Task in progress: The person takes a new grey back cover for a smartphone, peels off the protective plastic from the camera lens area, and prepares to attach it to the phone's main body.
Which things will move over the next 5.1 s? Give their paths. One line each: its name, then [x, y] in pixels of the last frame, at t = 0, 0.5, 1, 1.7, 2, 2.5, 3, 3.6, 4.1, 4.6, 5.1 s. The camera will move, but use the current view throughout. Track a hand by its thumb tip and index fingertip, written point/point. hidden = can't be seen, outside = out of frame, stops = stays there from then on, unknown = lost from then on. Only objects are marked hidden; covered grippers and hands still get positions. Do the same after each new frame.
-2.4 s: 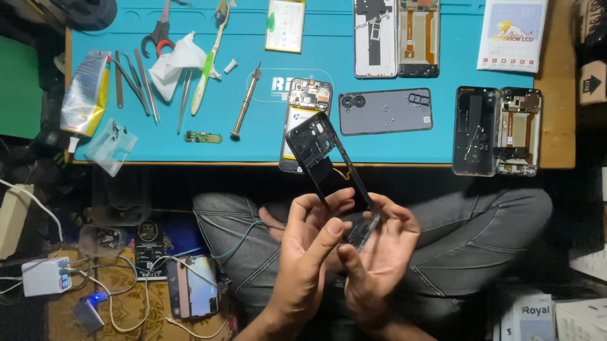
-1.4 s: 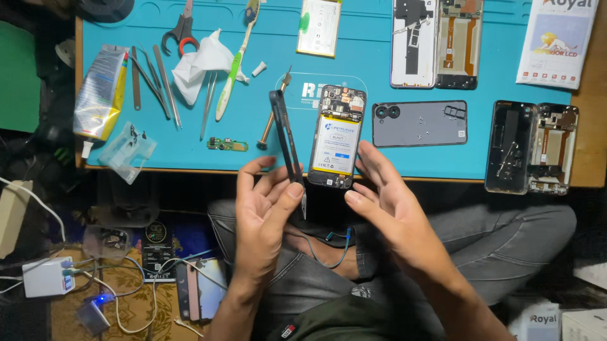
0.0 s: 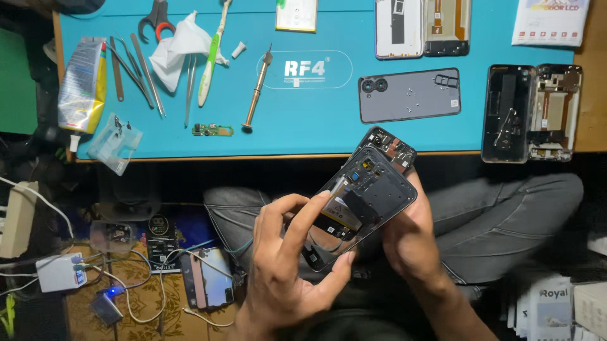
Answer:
black plastic phone midframe: [358, 208] [355, 219] [370, 216] [395, 224] [409, 234] [400, 234] [402, 233] [407, 237] [414, 240] [420, 240] [378, 225]
phone main body with exposed battery: [360, 194] [390, 208] [394, 208] [372, 221] [366, 227] [367, 228] [371, 228] [375, 228] [381, 230] [384, 231] [372, 224]
left hand: [346, 252]/[322, 197] [347, 289]/[331, 209] [363, 269]/[347, 199] [383, 275]/[351, 218] [389, 270]/[355, 223] [383, 271]/[348, 225] [386, 274]/[350, 224] [391, 278]/[357, 227] [405, 282]/[362, 227] [408, 282]/[367, 227] [382, 267]/[336, 210]
right hand: [378, 194]/[383, 153] [396, 211]/[403, 170] [400, 208]/[404, 163] [411, 226]/[401, 183] [397, 205]/[366, 187] [391, 210]/[374, 189] [389, 211]/[375, 192] [391, 215]/[379, 194] [398, 215]/[391, 198] [399, 208]/[384, 204] [438, 198]/[393, 182]

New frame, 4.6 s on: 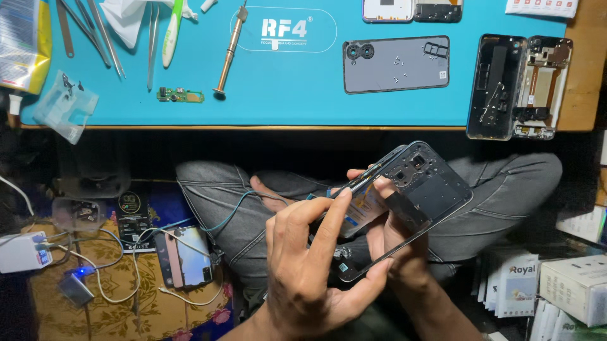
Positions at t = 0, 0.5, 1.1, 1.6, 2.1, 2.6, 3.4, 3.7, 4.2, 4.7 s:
black plastic phone midframe: [400, 210] [357, 196] [329, 172] [328, 165] [356, 169] [361, 168] [370, 174] [368, 176] [384, 148] [373, 160]
phone main body with exposed battery: [364, 204] [352, 197] [359, 193] [359, 189] [360, 174] [360, 171] [370, 174] [368, 176] [384, 148] [373, 160]
left hand: [387, 254]/[345, 197] [360, 239]/[313, 178] [309, 224]/[314, 174] [304, 212]/[316, 169] [350, 219]/[316, 152] [362, 214]/[314, 147] [373, 217]/[330, 160] [380, 227]/[325, 167] [308, 192]/[322, 176] [311, 199]/[325, 197]
right hand: [380, 180]/[365, 176] [421, 170]/[376, 154] [402, 190]/[369, 145] [410, 186]/[373, 142] [413, 172]/[381, 132] [407, 164]/[383, 122] [424, 132]/[388, 115] [417, 131]/[381, 122] [441, 95]/[398, 90] [420, 107]/[387, 99]

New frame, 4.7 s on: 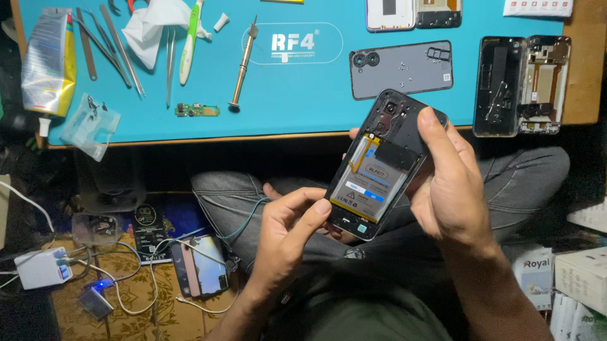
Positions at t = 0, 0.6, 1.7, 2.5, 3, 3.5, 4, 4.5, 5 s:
black plastic phone midframe: [384, 165] [388, 158] [383, 147] [356, 203] [350, 186] [349, 172] [358, 130] [367, 143] [362, 133]
phone main body with exposed battery: [384, 165] [388, 158] [383, 147] [356, 203] [350, 186] [349, 172] [358, 130] [367, 150] [363, 137]
left hand: [327, 205]/[339, 202] [328, 198]/[339, 211] [318, 180]/[327, 203] [327, 138]/[333, 168] [314, 127]/[327, 131] [371, 128]/[337, 74] [322, 168]/[329, 145] [306, 161]/[305, 133] [341, 141]/[332, 123]
right hand: [427, 113]/[394, 106] [435, 105]/[398, 101] [433, 93]/[389, 90] [370, 151]/[340, 130] [369, 157]/[346, 157] [372, 145]/[357, 151] [415, 130]/[422, 74] [392, 160]/[405, 132] [377, 146]/[385, 129]

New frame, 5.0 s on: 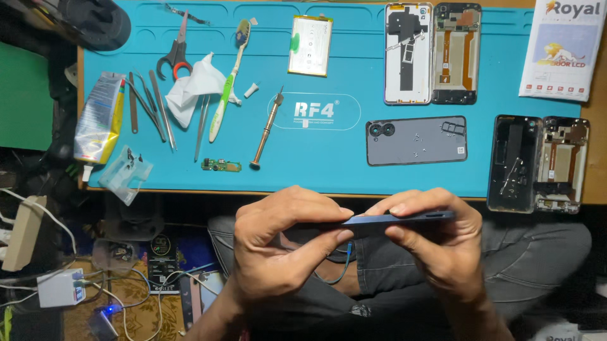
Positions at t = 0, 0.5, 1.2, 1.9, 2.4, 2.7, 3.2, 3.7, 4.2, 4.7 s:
black plastic phone midframe: [375, 221] [388, 204] [365, 217] [379, 205] [385, 244] [384, 246] [385, 245] [361, 248] [343, 309] [344, 313]
phone main body with exposed battery: [375, 224] [388, 209] [365, 221] [384, 214] [385, 250] [384, 251] [385, 251] [370, 249] [351, 308] [350, 314]
left hand: [354, 230]/[346, 216] [328, 207]/[326, 195] [365, 228]/[359, 207] [367, 239]/[352, 189] [372, 259]/[375, 236] [372, 253]/[368, 239] [372, 257]/[372, 241] [329, 255]/[326, 226] [315, 306]/[331, 296] [320, 304]/[326, 290]
right hand: [388, 230]/[397, 215] [403, 217]/[414, 200] [380, 231]/[390, 206] [430, 207]/[454, 199] [400, 251]/[411, 235] [398, 255]/[412, 240] [398, 257]/[415, 228] [371, 244]/[353, 189] [338, 298]/[310, 246] [335, 294]/[301, 246]

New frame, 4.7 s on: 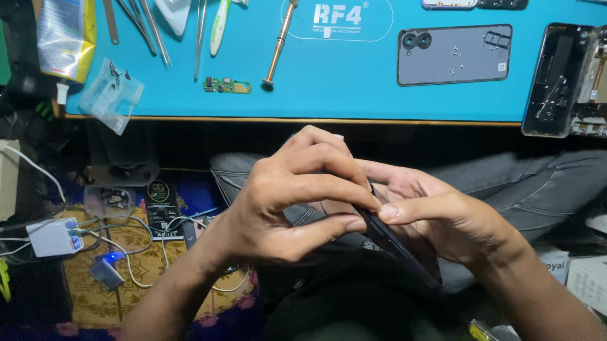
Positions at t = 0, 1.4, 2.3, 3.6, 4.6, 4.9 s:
black plastic phone midframe: [391, 232] [383, 174] [394, 232] [396, 233] [362, 186] [385, 149]
phone main body with exposed battery: [398, 232] [391, 173] [403, 232] [400, 233] [362, 186] [388, 154]
left hand: [367, 222]/[375, 206] [373, 194]/[378, 142] [378, 237]/[392, 214] [372, 222]/[380, 196] [319, 174]/[315, 151] [345, 210]/[317, 198]
right hand: [381, 212]/[327, 173] [391, 185]/[377, 113] [394, 218]/[350, 166] [397, 245]/[376, 162] [408, 209]/[408, 109] [404, 167]/[405, 144]

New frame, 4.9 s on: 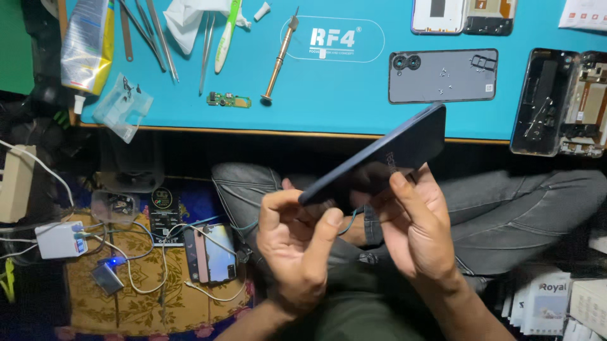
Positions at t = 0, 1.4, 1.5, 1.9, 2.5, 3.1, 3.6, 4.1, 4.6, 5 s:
black plastic phone midframe: [375, 158] [398, 197] [398, 197] [386, 206] [432, 180] [533, 177] [534, 161] [514, 45] [508, 43] [509, 43]
phone main body with exposed battery: [377, 163] [398, 197] [398, 197] [386, 206] [432, 180] [533, 177] [534, 161] [514, 45] [508, 43] [509, 43]
grey phone back cover: [443, 76] [443, 76] [443, 76] [443, 76] [443, 76] [440, 75] [390, 72] [364, 75] stops
gold precision screwdriver: [281, 59] [281, 59] [281, 59] [281, 59] [281, 59] [281, 59] [281, 59] [284, 48] [343, 50] [373, 52]
left hand: [335, 214]/[308, 202] [393, 194]/[390, 178] [393, 193]/[389, 177] [390, 175]/[367, 190] [359, 165]/[357, 156] [397, 102]/[398, 49] [347, 109]/[346, 54] [288, 63]/[278, 42] [331, 64]/[347, 48] [366, 58]/[373, 52]
right hand: [393, 177]/[395, 155] [404, 212]/[388, 168] [402, 210]/[384, 168] [392, 219]/[378, 170] [478, 172]/[412, 147] [589, 183]/[524, 142] [597, 165]/[523, 123] [568, 54]/[496, 12] [559, 51]/[494, 12] [555, 55]/[492, 13]

